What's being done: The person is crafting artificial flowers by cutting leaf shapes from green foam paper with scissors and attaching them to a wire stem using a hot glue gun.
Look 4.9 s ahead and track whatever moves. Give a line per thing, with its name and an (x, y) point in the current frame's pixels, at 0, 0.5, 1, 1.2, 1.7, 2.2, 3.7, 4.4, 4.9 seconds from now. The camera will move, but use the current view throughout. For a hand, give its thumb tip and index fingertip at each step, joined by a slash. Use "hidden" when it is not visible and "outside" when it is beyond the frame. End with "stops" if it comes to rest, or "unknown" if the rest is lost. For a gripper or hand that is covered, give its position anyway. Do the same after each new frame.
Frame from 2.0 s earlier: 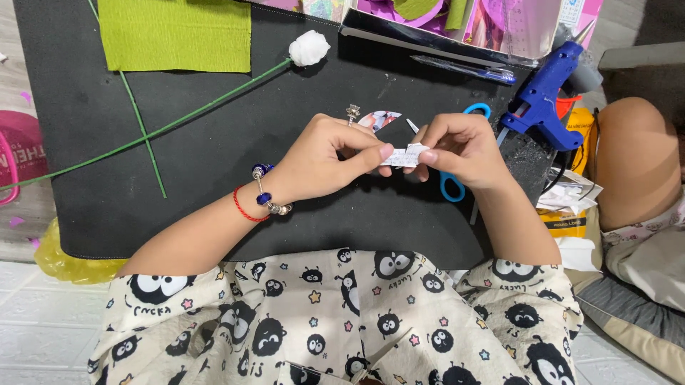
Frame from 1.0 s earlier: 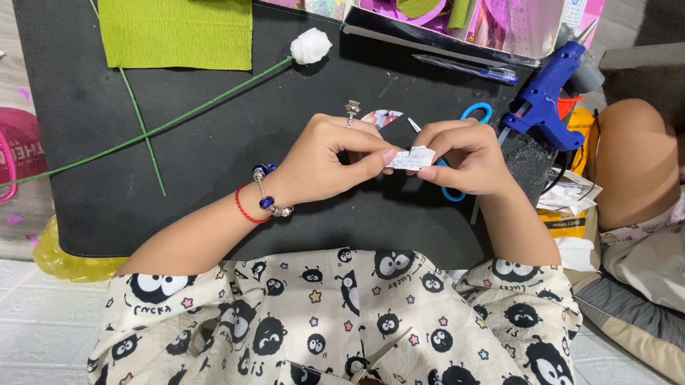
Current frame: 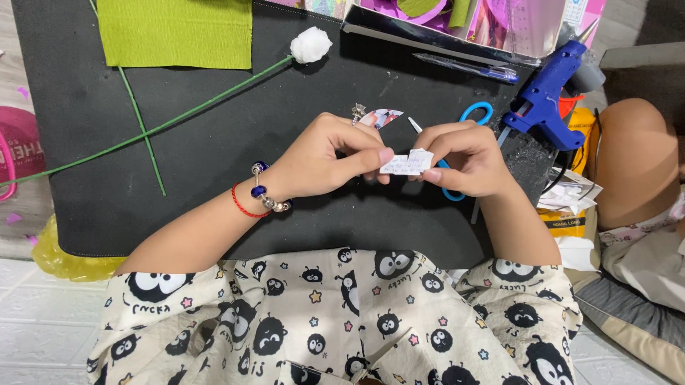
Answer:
small white paper slip with writing: (407, 163) (412, 208) (410, 231) (410, 231) (411, 232) (412, 237) (388, 159) outside outside
left hand: (383, 154)/(391, 176) (391, 200)/(390, 220) (397, 227)/(386, 247) (397, 227)/(386, 247) (395, 229)/(384, 247) (395, 228)/(382, 248) (392, 174)/(383, 172) outside outside
right hand: (423, 172)/(424, 177) (428, 214)/(432, 217) (426, 236)/(433, 239) (426, 236)/(431, 240) (426, 237)/(431, 242) (437, 244)/(433, 239) (393, 162)/(404, 173) (444, 118)/(406, 151) (428, 143)/(409, 159)

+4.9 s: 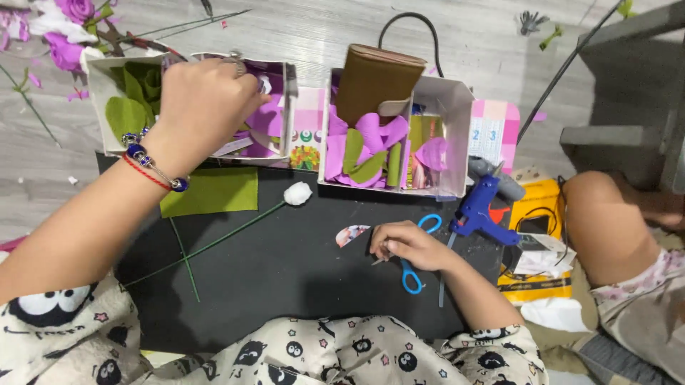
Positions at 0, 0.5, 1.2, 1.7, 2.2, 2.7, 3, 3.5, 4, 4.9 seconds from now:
green crepe paper sheet: (212, 191) (212, 191) (212, 191) (212, 191) (212, 191) (235, 174) (237, 170) (324, 257) (351, 235) (355, 224)
blue-handled scissors: (410, 267) (410, 267) (410, 267) (410, 267) (393, 262) (393, 255) (342, 274) (255, 248) stops
left hand: (259, 94)/(238, 95) (219, 94)/(228, 92) (20, 340)/(44, 335) (21, 351)/(20, 337) (154, 215)/(157, 198) (233, 183)/(219, 157) (232, 178)/(215, 165) (326, 264)/(311, 246) (339, 233)/(326, 234) (332, 218)/(320, 207)
right hand: (384, 243)/(375, 253) (374, 223)/(371, 229) (377, 214)/(371, 215) (394, 261)/(402, 229) (398, 259)/(399, 245) (395, 233)/(401, 233) (347, 249)/(351, 241) (341, 283)/(334, 218) (372, 230)/(372, 223) (396, 215)/(378, 233)

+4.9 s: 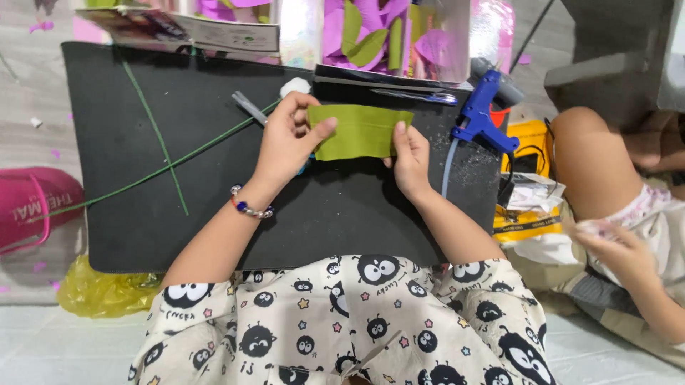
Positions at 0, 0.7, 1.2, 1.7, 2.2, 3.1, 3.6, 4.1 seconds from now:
green crepe paper sheet: (360, 132) (360, 131) (355, 135) (348, 133) (348, 139) (344, 147) (344, 157) (346, 152)
left hand: (335, 121)/(320, 112) (329, 107)/(310, 121) (323, 113)/(304, 122) (301, 93)/(298, 116) (316, 109)/(306, 123) (343, 142)/(351, 109) (347, 152)/(350, 100) (354, 152)/(350, 143)
right hand: (405, 121)/(383, 145) (417, 121)/(393, 140) (418, 124)/(391, 142) (406, 126)/(384, 149) (395, 123)/(378, 136) (386, 137)/(370, 124) (373, 140)/(371, 150) (369, 139)/(365, 154)

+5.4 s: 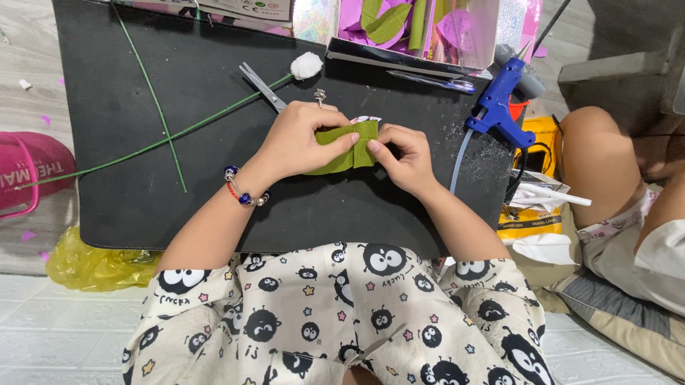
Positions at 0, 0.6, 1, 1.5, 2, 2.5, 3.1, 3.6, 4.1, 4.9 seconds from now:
green crepe paper sheet: (348, 149) (373, 148) (361, 124) (324, 98) (315, 83) (303, 94) (330, 114) (338, 93) (334, 97) (337, 100)
half-leaf cardboard template: (366, 119) (366, 119) (366, 119) (366, 119) (356, 124) (377, 101) (377, 98) (365, 101) (369, 110) (374, 112)
left hand: (348, 135)/(354, 135) (331, 114)/(396, 120) (393, 197)/(383, 154) (370, 107)/(357, 91) (346, 84)/(345, 84) (342, 90)/(333, 73) (360, 118)/(359, 101) (358, 114)/(357, 104) (356, 122)/(353, 104) (361, 127)/(357, 111)
right hand: (368, 139)/(375, 159) (424, 121)/(405, 134) (416, 99)/(397, 116) (423, 84)/(380, 83) (370, 132)/(376, 125) (375, 112)/(384, 116) (370, 109)/(376, 127) (373, 108)/(368, 92) (382, 108)/(379, 108) (386, 104)/(378, 110)

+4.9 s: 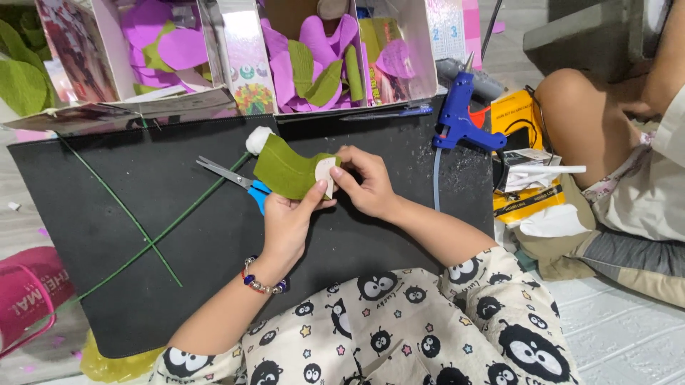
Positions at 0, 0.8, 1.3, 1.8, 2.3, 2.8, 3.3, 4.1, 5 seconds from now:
left hand: (320, 185)/(314, 169) (320, 186)/(311, 170) (320, 186)/(311, 170) (321, 191)/(314, 174) (321, 185)/(317, 175) (316, 187)/(330, 192) (313, 190)/(328, 199) (319, 195)/(338, 213) (320, 196)/(336, 211)
right hand: (334, 165)/(330, 171) (331, 173)/(332, 158) (328, 176)/(333, 164) (336, 164)/(342, 155) (337, 159)/(340, 151) (335, 163)/(333, 149) (334, 170)/(338, 187) (336, 164)/(331, 175) (333, 169)/(330, 175)

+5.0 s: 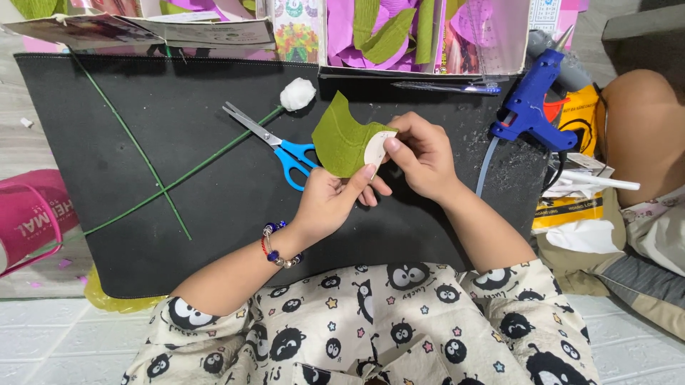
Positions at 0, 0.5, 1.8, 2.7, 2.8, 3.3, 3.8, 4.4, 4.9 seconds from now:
green crepe paper sheet: (345, 139) (344, 138) (345, 138) (345, 140) (345, 141) (346, 141) (345, 141) (360, 117) (383, 79)
half-leaf cardboard template: (377, 150) (377, 149) (375, 150) (375, 152) (375, 152) (374, 152) (374, 152) (391, 130) (406, 92)
left hand: (369, 167)/(383, 186) (369, 166)/(384, 188) (363, 163)/(381, 185) (368, 165)/(385, 186) (368, 165)/(385, 186) (365, 164)/(383, 187) (365, 164)/(381, 188) (371, 182)/(388, 184) (68, 268)/(54, 253)
right hand: (389, 138)/(383, 144) (389, 137)/(381, 144) (386, 136)/(384, 142) (386, 137)/(382, 146) (384, 139)/(381, 145) (385, 139)/(382, 144) (386, 139)/(380, 145) (418, 111)/(412, 109) (423, 78)/(421, 88)

